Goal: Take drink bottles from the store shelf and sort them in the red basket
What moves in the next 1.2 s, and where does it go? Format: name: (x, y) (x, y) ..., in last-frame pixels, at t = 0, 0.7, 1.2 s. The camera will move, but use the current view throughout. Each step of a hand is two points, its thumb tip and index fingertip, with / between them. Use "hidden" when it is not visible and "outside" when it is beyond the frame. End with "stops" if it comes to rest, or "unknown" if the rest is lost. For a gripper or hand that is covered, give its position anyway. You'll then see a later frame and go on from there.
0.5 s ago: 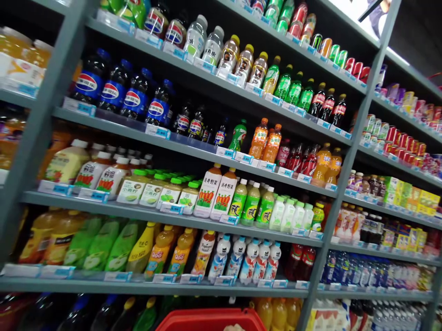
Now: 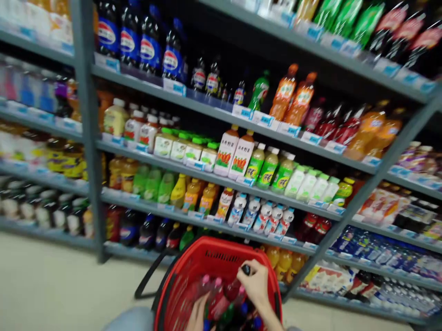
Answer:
red drink bottle with black cap: (231, 291) (234, 297) (221, 300)
left hand: (211, 319)/(217, 291) (213, 328)/(211, 304) (197, 309)/(211, 325)
right hand: (240, 270)/(239, 275) (251, 268)/(254, 274) (235, 274)/(237, 277)

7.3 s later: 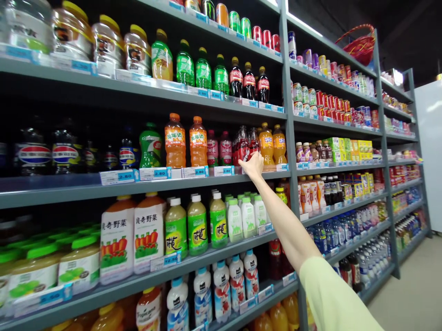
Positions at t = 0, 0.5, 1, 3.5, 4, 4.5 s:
red drink bottle with black cap: (253, 150) (243, 149) (249, 152) stops
right hand: (240, 160)/(250, 156) (242, 157)/(252, 152) (261, 290)/(263, 281) outside outside outside

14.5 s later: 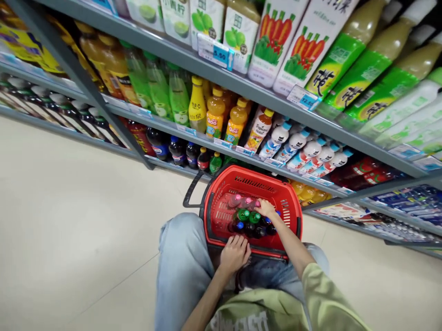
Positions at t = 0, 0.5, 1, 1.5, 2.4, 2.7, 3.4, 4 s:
pink bottle with pink and green label: (256, 207) (256, 210) (265, 214) (301, 243) (304, 281) (299, 280) (312, 274) (309, 287)
left hand: (247, 244)/(246, 245) (248, 245)/(247, 246) (247, 244)/(245, 246) (253, 246)/(251, 227) (256, 272)/(278, 299) (257, 271)/(278, 293) (277, 287)/(263, 256) (261, 294)/(272, 307)
right hand: (253, 207)/(258, 203) (257, 207)/(260, 205) (276, 207)/(278, 205) (308, 220)/(309, 216) (309, 218)/(317, 229) (304, 220)/(314, 231) (321, 220)/(323, 226) (313, 221)/(315, 225)

